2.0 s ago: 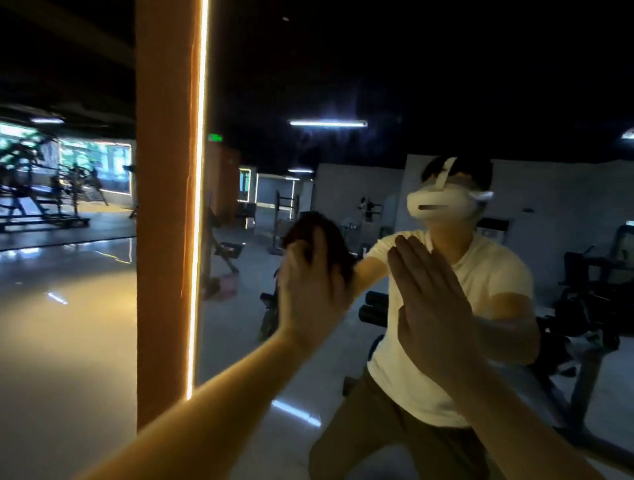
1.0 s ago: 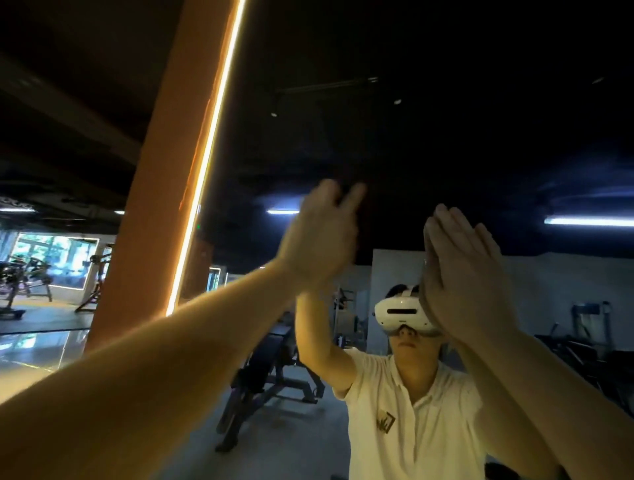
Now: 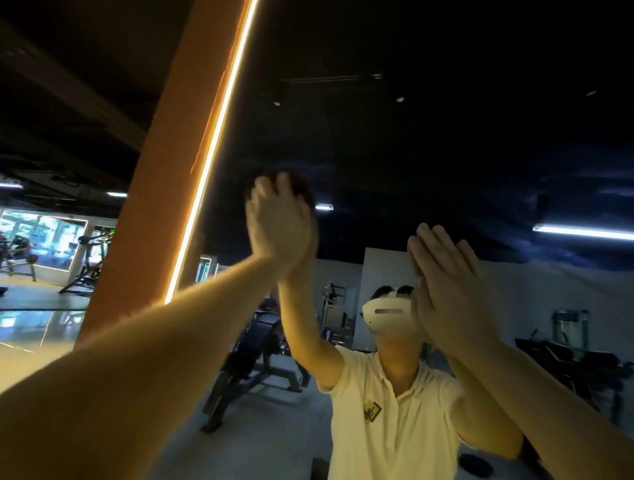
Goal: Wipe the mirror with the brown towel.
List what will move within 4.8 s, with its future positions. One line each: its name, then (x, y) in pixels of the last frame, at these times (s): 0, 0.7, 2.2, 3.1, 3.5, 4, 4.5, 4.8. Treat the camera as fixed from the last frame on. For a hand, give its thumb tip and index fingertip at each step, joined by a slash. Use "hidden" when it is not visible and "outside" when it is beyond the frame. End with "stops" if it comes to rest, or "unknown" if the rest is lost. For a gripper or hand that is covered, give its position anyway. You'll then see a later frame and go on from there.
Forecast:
brown towel: (282, 196) (286, 241) (210, 362) (197, 468) outside outside outside (408, 418)
left hand: (298, 200)/(283, 179) (292, 247)/(275, 224) (208, 376)/(204, 342) outside/(202, 457) outside outside outside (421, 437)/(392, 390)
right hand: (419, 278)/(419, 237) (414, 282)/(423, 242) (398, 358)/(420, 317) outside/(410, 435) outside outside outside outside

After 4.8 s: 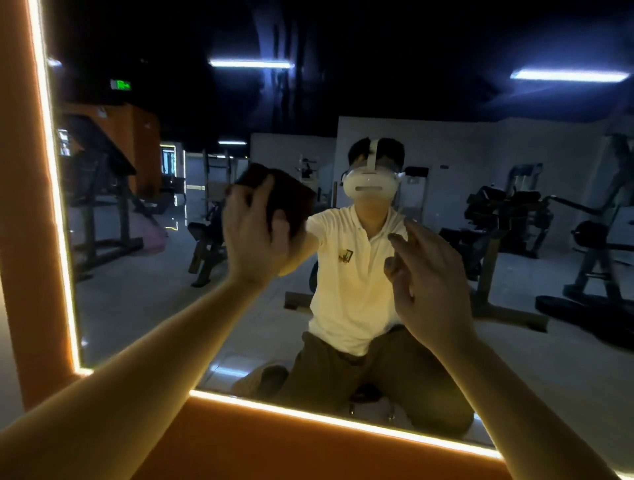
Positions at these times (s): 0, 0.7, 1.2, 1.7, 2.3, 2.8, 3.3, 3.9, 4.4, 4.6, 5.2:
brown towel: (275, 198) (319, 90) (244, 32) (323, 7) outside (394, 18) (392, 95) (508, 42) outside outside outside
left hand: (279, 207)/(267, 183) (323, 101)/(312, 88) (242, 20)/(226, 0) (319, 36)/(317, 14) outside (390, 51)/outside (388, 139)/(401, 90) (499, 98)/(521, 34) outside outside outside
right hand: (402, 268)/(397, 242) (414, 155)/(422, 114) (428, 151)/(419, 128) (464, 56)/(470, 11) (457, 68)/(460, 31) (484, 70)/(499, 26) (507, 79)/(546, 37) (599, 85)/(608, 44) outside outside outside

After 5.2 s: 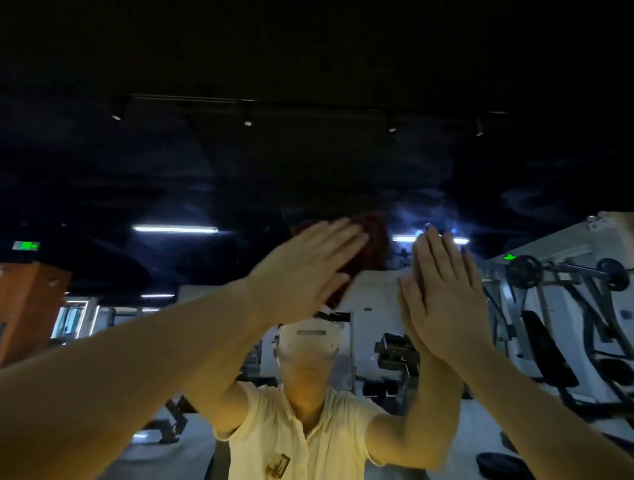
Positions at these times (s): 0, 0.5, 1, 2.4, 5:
brown towel: (349, 247) (286, 241) (127, 243) (89, 459) outside
left hand: (347, 273)/(360, 229) (310, 271)/(293, 227) (158, 254)/(114, 236) outside/(78, 442) outside
right hand: (411, 273)/(427, 236) (405, 276)/(429, 244) (399, 280)/(427, 248) outside/(392, 435) outside

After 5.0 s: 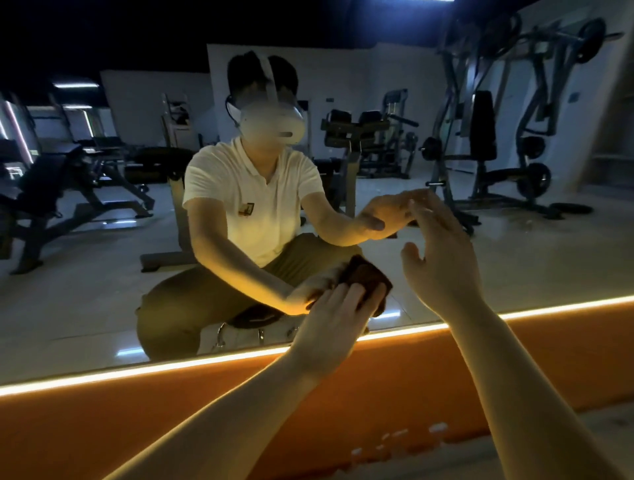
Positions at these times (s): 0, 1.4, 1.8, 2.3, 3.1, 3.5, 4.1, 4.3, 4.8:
brown towel: (357, 285) (290, 19) outside outside outside outside outside outside outside
left hand: (356, 328)/(373, 292) (301, 54)/outside outside outside outside outside outside outside outside
right hand: (407, 244)/(413, 204) (386, 16)/outside outside outside outside outside outside outside outside

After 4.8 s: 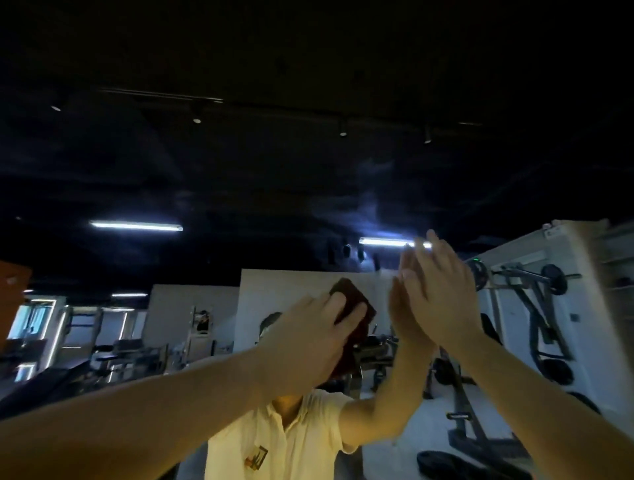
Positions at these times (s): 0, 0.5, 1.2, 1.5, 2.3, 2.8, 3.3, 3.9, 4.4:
brown towel: (347, 319) (372, 288) (382, 323) (342, 207) (345, 261) (241, 297) (328, 373) (362, 461) outside
left hand: (357, 344)/(375, 292) (381, 296)/(388, 249) (374, 362)/(400, 297) (341, 227)/(344, 178) (370, 284)/(342, 230) (273, 305)/(226, 265) (341, 415)/(326, 340) outside/(354, 423) outside
right hand: (411, 267)/(418, 241) (411, 277)/(421, 243) (422, 276)/(424, 246) (419, 283)/(427, 252) (420, 301)/(424, 262) (444, 380)/(447, 333) (439, 400)/(448, 346) outside/(427, 436) outside

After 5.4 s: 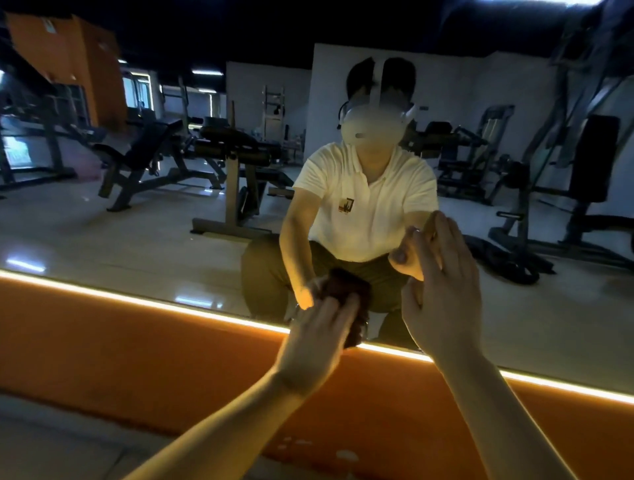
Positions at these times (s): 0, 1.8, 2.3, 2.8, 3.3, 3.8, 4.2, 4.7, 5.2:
brown towel: (342, 302) (437, 271) (448, 212) outside outside outside outside outside outside
left hand: (344, 336)/(352, 297) (457, 273)/(462, 255) (450, 233)/(484, 209) (516, 5)/outside outside outside unknown
right hand: (413, 277)/(423, 230) (530, 227)/(559, 194) (504, 256)/(562, 188) (569, 176)/(614, 107) outside outside outside outside outside

